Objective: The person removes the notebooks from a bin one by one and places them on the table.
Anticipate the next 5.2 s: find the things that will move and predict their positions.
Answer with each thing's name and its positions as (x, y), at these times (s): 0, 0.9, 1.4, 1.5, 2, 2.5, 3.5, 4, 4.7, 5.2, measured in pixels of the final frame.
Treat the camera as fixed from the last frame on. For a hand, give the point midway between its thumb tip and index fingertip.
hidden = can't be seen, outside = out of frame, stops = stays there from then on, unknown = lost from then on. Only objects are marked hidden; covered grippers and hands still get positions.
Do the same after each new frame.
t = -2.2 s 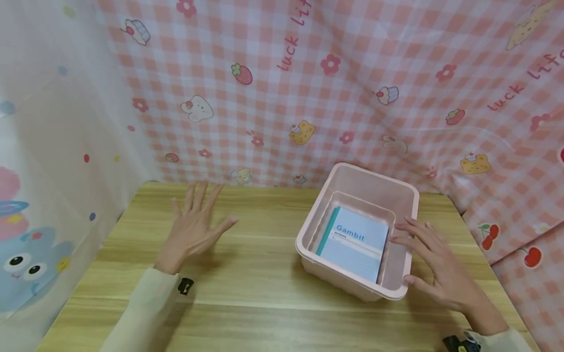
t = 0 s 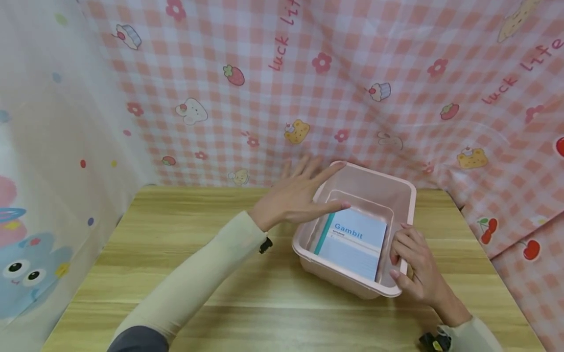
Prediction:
light blue Gambit notebook: (351, 243) (351, 243) (351, 243) (351, 243) (351, 243) (351, 243) (352, 242) (352, 240) (355, 238) (357, 233)
left hand: (342, 182) (381, 182) (386, 195) (385, 198) (383, 210) (381, 219) (377, 220) (378, 219) (373, 219) (377, 214)

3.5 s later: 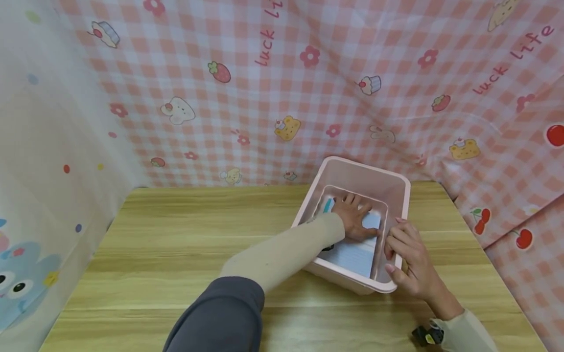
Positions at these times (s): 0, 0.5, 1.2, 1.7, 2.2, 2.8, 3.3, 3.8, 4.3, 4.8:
light blue Gambit notebook: (346, 239) (346, 237) (349, 235) (351, 230) (350, 220) (349, 200) (338, 181) (305, 163) (268, 170) (248, 185)
left hand: (371, 216) (372, 214) (367, 214) (371, 209) (373, 192) (371, 172) (363, 143) (331, 123) (290, 133) (267, 147)

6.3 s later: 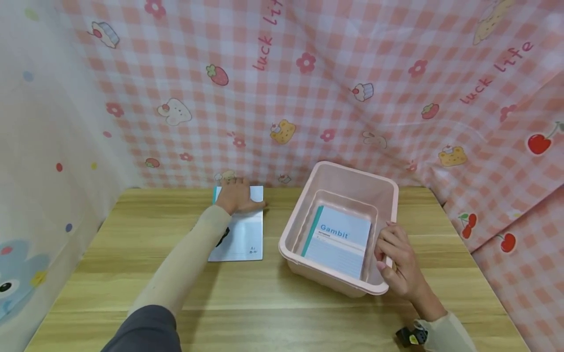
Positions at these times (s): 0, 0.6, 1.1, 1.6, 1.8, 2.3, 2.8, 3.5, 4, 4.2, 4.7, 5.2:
left hand: (257, 189) (257, 196) (264, 188) (282, 180) (292, 176) (323, 168) (357, 172) (366, 196) (365, 213) (363, 216) (362, 222) (362, 221)

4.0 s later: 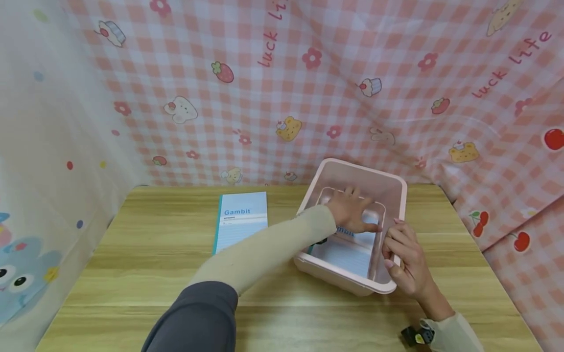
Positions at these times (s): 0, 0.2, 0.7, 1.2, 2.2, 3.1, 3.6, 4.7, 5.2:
light blue Gambit notebook: (344, 242) (344, 242) (344, 242) (344, 240) (344, 235) (346, 228) (345, 214) (305, 163) (254, 171)
left hand: (372, 211) (370, 214) (369, 220) (369, 219) (364, 215) (367, 210) (371, 188) (333, 131) (279, 135)

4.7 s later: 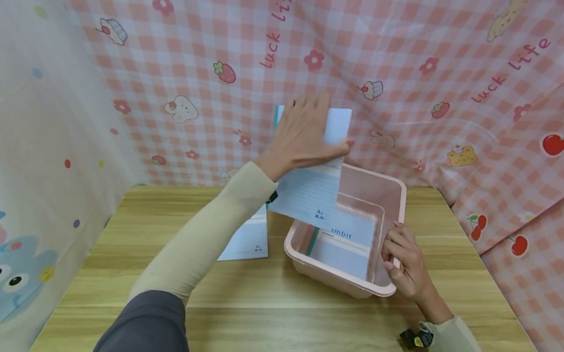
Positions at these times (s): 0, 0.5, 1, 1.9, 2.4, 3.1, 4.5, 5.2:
light blue Gambit notebook: (308, 165) (256, 172) (224, 186) (188, 223) (184, 227) stops
left hand: (335, 133) (280, 136) (248, 150) (216, 187) (213, 192) (220, 190) (266, 182) (306, 175)

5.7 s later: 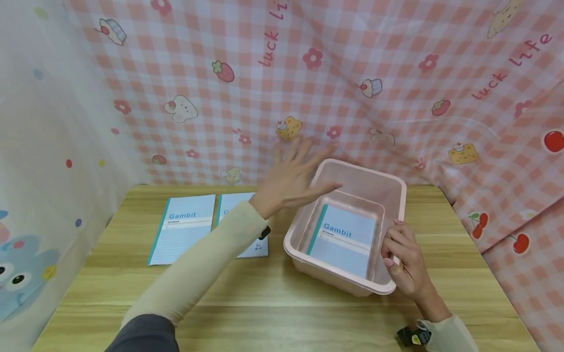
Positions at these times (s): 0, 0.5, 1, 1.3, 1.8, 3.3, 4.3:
left hand: (334, 164) (359, 166) (375, 179) (381, 190) (370, 203) (364, 219) (365, 216)

